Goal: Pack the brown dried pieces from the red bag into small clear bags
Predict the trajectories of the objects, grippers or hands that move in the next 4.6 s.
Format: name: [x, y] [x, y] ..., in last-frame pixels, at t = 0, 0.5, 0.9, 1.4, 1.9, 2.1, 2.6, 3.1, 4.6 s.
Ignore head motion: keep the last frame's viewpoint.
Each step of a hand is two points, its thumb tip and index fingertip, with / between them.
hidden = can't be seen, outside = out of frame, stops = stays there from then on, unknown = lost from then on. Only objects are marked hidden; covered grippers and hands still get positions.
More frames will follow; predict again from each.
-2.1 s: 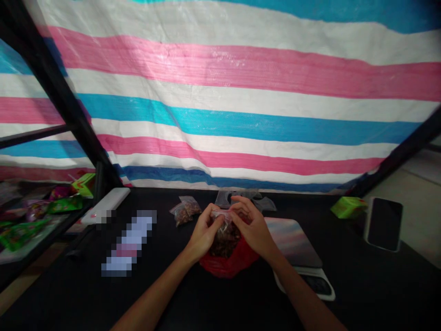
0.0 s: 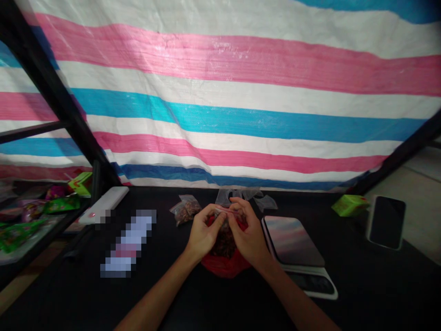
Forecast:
small clear zip bag of brown pieces: [223, 221] [227, 220] [228, 224] [227, 224] [183, 206] [185, 210] stops
small clear zip bag: hidden hidden hidden hidden hidden [237, 198] [229, 200] [224, 217] [209, 211]
left hand: [228, 213]/[227, 213] [228, 213]/[228, 213] [229, 217]/[229, 219] [227, 213]/[228, 217] [179, 196]/[176, 188] [180, 195]/[180, 189] [214, 212]/[214, 196] [221, 223]/[228, 201] [213, 214]/[212, 199]
right hand: [230, 214]/[230, 201] [231, 215]/[232, 200] [232, 217]/[235, 198] [235, 213]/[238, 197] [238, 209]/[233, 209] [238, 212]/[235, 213] [234, 213]/[225, 205] [227, 219]/[229, 214] [236, 223]/[222, 216]

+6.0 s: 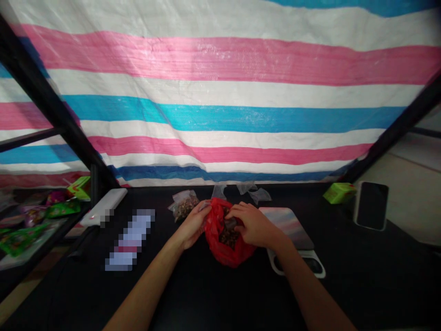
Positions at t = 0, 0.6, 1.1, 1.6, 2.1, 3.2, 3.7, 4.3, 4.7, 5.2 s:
small clear zip bag: [205, 210] [202, 215] [200, 207] [199, 206] [205, 207] [212, 218] [211, 216] [200, 217] [202, 257] [206, 246]
small clear plastic scoop cup: [230, 223] [231, 224] [227, 226] [226, 220] [231, 209] [220, 214] [220, 211] [233, 211] [238, 220] [227, 228]
left hand: [216, 207]/[216, 203] [215, 229]/[213, 203] [214, 212]/[208, 199] [213, 207]/[208, 196] [211, 206]/[208, 188] [225, 221]/[222, 213] [223, 220]/[222, 208] [211, 221]/[206, 216] [214, 244]/[208, 254] [215, 240]/[210, 242]
right hand: [240, 228]/[227, 223] [242, 226]/[226, 222] [232, 229]/[223, 222] [232, 224]/[223, 215] [234, 212]/[227, 202] [226, 218]/[216, 214] [229, 213]/[219, 207] [236, 209]/[231, 207] [239, 216]/[237, 216] [237, 231]/[224, 227]

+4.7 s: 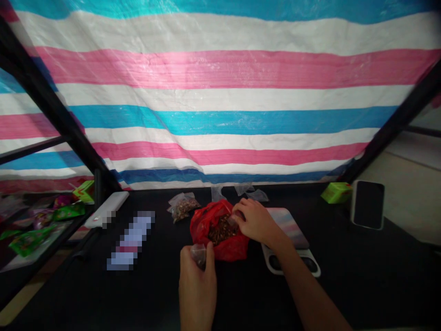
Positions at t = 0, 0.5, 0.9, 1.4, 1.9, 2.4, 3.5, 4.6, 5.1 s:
small clear zip bag: [198, 256] [202, 246] [198, 242] [196, 237] [198, 236] [205, 231] [203, 257] [182, 254] [183, 256]
small clear plastic scoop cup: [234, 221] [224, 229] [223, 227] [220, 226] [224, 217] [209, 225] [223, 216] stops
red plastic bag of brown dried pieces: [220, 231] [220, 231] [218, 230] [219, 230] [212, 224] stops
left hand: [210, 243]/[204, 253] [212, 240]/[207, 242] [211, 237]/[205, 238] [212, 233]/[207, 230] [208, 238]/[204, 229] [215, 230]/[211, 226] [207, 264]/[209, 255] [193, 250]/[190, 246] [193, 253]/[192, 241]
right hand: [235, 216]/[233, 216] [233, 231]/[221, 227] [230, 232]/[220, 228] [229, 229]/[218, 225] [229, 224]/[219, 215] [221, 225]/[205, 220] [223, 271]/[218, 260] [209, 253]/[205, 256] [187, 255]/[175, 253]

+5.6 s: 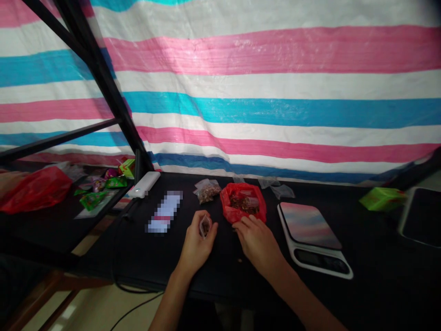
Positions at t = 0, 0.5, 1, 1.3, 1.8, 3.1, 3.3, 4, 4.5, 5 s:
small clear zip bag: [205, 227] [208, 228] [207, 228] [208, 229] [209, 230] [221, 196] [224, 196] [231, 201] [229, 202] [227, 199]
small clear plastic scoop cup: [252, 202] [252, 202] [252, 202] [252, 202] hidden [243, 202] [245, 197] [236, 196] [250, 200] [248, 201]
left hand: [216, 223]/[211, 220] [219, 226]/[212, 221] [217, 224]/[212, 221] [218, 226]/[213, 223] [219, 226]/[214, 222] [229, 202]/[228, 195] [230, 199]/[229, 193] [239, 201]/[236, 195] [236, 205]/[233, 198] [233, 207]/[232, 199]
right hand: [238, 228]/[231, 228] [222, 221]/[218, 222] [243, 254]/[239, 253] [233, 247]/[231, 250] [240, 205]/[231, 204] [245, 207]/[235, 196] [248, 203]/[240, 190] [244, 200]/[231, 188] [253, 204]/[243, 192] [248, 205]/[241, 192]

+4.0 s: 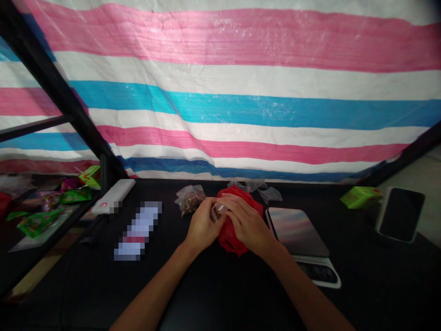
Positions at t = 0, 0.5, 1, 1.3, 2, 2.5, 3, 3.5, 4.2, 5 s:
small clear zip bag: [216, 213] [214, 214] [212, 211] [208, 209] [207, 209] [213, 210] [214, 211] [214, 214] [212, 210] [208, 209]
small clear plastic scoop cup: [221, 209] [237, 209] [235, 210] [234, 213] [232, 209] [227, 201] [232, 198] [232, 205] [231, 214] [235, 207]
left hand: [225, 212]/[222, 205] [222, 216]/[218, 209] [219, 220]/[217, 210] [216, 218]/[214, 209] [216, 217]/[214, 206] [222, 209]/[218, 204] [225, 210]/[219, 203] [223, 217]/[217, 200] [224, 211]/[216, 209] [222, 211]/[217, 208]
right hand: [231, 214]/[215, 201] [240, 214]/[229, 200] [235, 215]/[228, 200] [237, 215]/[227, 199] [234, 212]/[228, 193] [232, 208]/[227, 191] [235, 205]/[227, 193] [223, 221]/[216, 221] [237, 218]/[225, 208] [236, 214]/[228, 205]

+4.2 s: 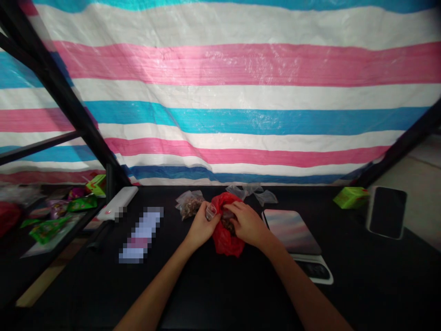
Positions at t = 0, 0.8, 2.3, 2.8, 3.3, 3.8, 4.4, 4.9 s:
small clear zip bag: [210, 212] [206, 212] [213, 216] [269, 216] [294, 231] [294, 231] [294, 228] [270, 222]
red plastic bag of brown dried pieces: [228, 225] [228, 225] [233, 227] [233, 227] [234, 227] [233, 232] stops
left hand: [222, 214]/[214, 212] [220, 213]/[214, 210] [220, 221]/[215, 202] [227, 224]/[227, 207] [225, 220]/[228, 211] [217, 212]/[221, 215] [213, 210]/[218, 211] [212, 211]/[216, 216]
right hand: [234, 220]/[222, 210] [233, 217]/[225, 208] [220, 223]/[217, 223] [266, 197]/[261, 192] [309, 203]/[301, 194] [300, 215]/[295, 203] [287, 231]/[285, 210] [265, 225]/[258, 210]

